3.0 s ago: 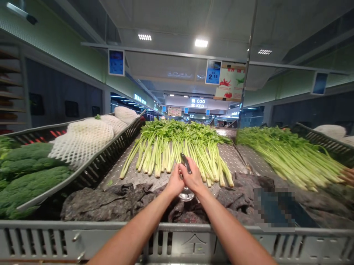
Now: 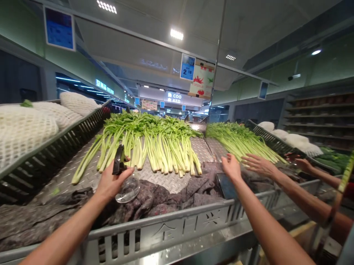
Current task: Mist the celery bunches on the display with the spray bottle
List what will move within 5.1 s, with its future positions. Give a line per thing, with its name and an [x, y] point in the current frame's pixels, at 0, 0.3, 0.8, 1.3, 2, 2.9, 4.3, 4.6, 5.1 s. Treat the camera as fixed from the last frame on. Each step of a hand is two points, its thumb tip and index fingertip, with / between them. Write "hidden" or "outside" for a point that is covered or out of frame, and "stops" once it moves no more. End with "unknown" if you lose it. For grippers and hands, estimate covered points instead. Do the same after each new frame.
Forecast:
clear spray bottle with black trigger head: [124, 177] [124, 177] [124, 177] [125, 178] [125, 178] [125, 179] [121, 182] [124, 185] [125, 183]
left hand: [133, 167]/[128, 160] [134, 167]/[130, 161] [134, 168]/[129, 161] [134, 169]/[130, 162] [135, 168]/[131, 163] [135, 168]/[131, 162] [128, 170]/[125, 164] [131, 173]/[130, 167] [134, 173]/[131, 168]
right hand: [220, 158]/[223, 155] [232, 172]/[230, 178] [228, 174]/[229, 183] [228, 173]/[227, 181] [225, 170]/[226, 178] [228, 170]/[227, 175] [136, 176]/[131, 169] [157, 157]/[156, 156] [160, 157]/[161, 155]

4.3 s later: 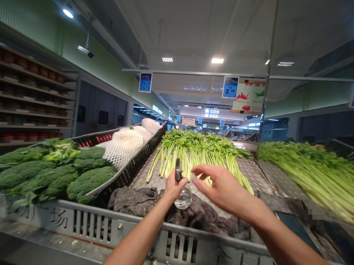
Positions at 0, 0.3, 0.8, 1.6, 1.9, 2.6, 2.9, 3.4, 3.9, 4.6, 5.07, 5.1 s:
clear spray bottle with black trigger head: [181, 187] [183, 190] [184, 189] [199, 190] [200, 194] [210, 197] [211, 196] [213, 187] [221, 198] [222, 201] [209, 193] [207, 190]
left hand: [186, 179]/[184, 173] [188, 182]/[186, 177] [190, 182]/[188, 177] [205, 183]/[203, 177] [207, 188]/[205, 178] [217, 191]/[215, 179] [217, 191]/[216, 183] [220, 180]/[217, 172] [229, 194]/[228, 183] [231, 200]/[231, 187] [216, 187]/[215, 177] [215, 186]/[214, 177]
right hand: [201, 185]/[195, 178] [205, 171]/[204, 170] [210, 172]/[208, 171] [228, 175]/[228, 172] [228, 175]/[227, 173] [229, 175]/[228, 173] [230, 175]/[228, 172] [232, 175]/[229, 171] [246, 175]/[242, 173] [251, 177]/[247, 175] [238, 175]/[235, 172] [237, 175]/[234, 172]

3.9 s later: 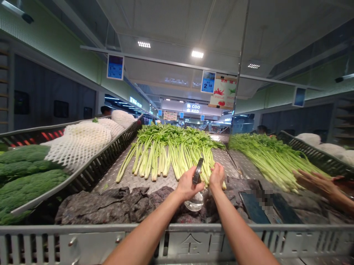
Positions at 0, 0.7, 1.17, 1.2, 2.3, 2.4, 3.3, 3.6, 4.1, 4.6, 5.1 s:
clear spray bottle with black trigger head: [195, 189] [195, 192] [183, 186] [181, 184] [158, 182] [152, 184] [133, 181] [139, 177] [153, 175] [164, 175] [174, 178]
left hand: [202, 184]/[202, 174] [203, 189]/[204, 177] [190, 179]/[190, 170] [189, 178]/[188, 170] [164, 174]/[163, 166] [160, 174]/[158, 168] [141, 172]/[139, 167] [146, 168]/[145, 163] [160, 167]/[158, 160] [171, 168]/[168, 161] [182, 170]/[177, 165]
right hand: [218, 165]/[215, 163] [222, 166]/[219, 164] [210, 166]/[209, 163] [210, 166]/[208, 163] [207, 167]/[205, 165] [207, 167]/[205, 165] [207, 169]/[206, 166] [207, 168]/[205, 166] [206, 168]/[204, 166] [205, 167]/[203, 165] [191, 170]/[191, 163]

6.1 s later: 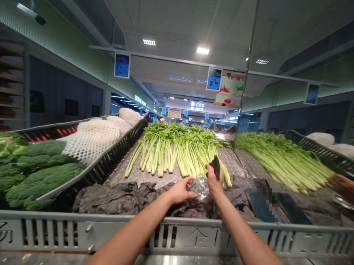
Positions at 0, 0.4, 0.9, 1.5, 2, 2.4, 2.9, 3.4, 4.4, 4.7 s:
clear spray bottle with black trigger head: [205, 182] [207, 180] [206, 181] [190, 172] [189, 176] [171, 180] [176, 170] [189, 169] [211, 173] [213, 176]
left hand: [198, 197]/[194, 179] [195, 191]/[195, 178] [195, 191]/[196, 178] [189, 184]/[186, 166] [188, 189]/[185, 170] [173, 193]/[170, 175] [175, 183]/[175, 166] [187, 181]/[188, 162] [210, 184]/[208, 165] [210, 186]/[211, 167]
right hand: [208, 165]/[208, 164] [213, 164]/[214, 161] [210, 165]/[211, 162] [192, 157]/[191, 155] [190, 162]/[189, 158] [169, 163]/[166, 161] [176, 155]/[175, 152] [190, 153]/[190, 150] [212, 156]/[211, 156] [214, 159]/[214, 158]

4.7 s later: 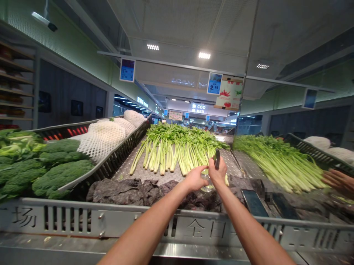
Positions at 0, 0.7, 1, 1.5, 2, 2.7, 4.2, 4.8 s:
clear spray bottle with black trigger head: [211, 174] [203, 170] [195, 167] [182, 167] [172, 168] [177, 169] [212, 171] [209, 170]
left hand: [208, 184]/[209, 167] [199, 180]/[201, 163] [192, 178]/[193, 161] [180, 177]/[181, 159] [171, 178]/[171, 162] [177, 180]/[176, 165] [208, 180]/[210, 164] [204, 178]/[207, 162]
right hand: [212, 159]/[212, 158] [203, 156]/[203, 154] [195, 152]/[195, 152] [183, 151]/[183, 151] [171, 153]/[171, 152] [176, 155]/[175, 153] [213, 156]/[213, 156] [209, 154]/[211, 154]

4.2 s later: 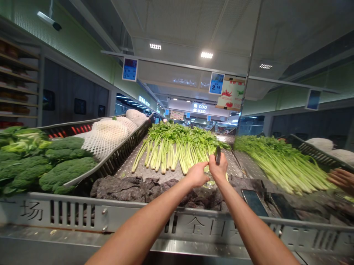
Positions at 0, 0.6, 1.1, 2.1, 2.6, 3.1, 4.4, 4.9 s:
clear spray bottle with black trigger head: [212, 171] [210, 169] [206, 168] [179, 169] [176, 171] [188, 163] [212, 170] [210, 170]
left hand: [209, 179]/[211, 163] [204, 177]/[208, 161] [201, 177]/[203, 161] [180, 178]/[179, 164] [178, 181]/[175, 168] [184, 172]/[186, 158] [206, 177]/[209, 163] [203, 176]/[207, 163]
right hand: [213, 155]/[213, 155] [210, 154]/[211, 154] [206, 153]/[207, 152] [179, 152]/[179, 153] [173, 155]/[173, 155] [187, 149]/[188, 147] [213, 155]/[214, 154] [209, 154]/[211, 155]

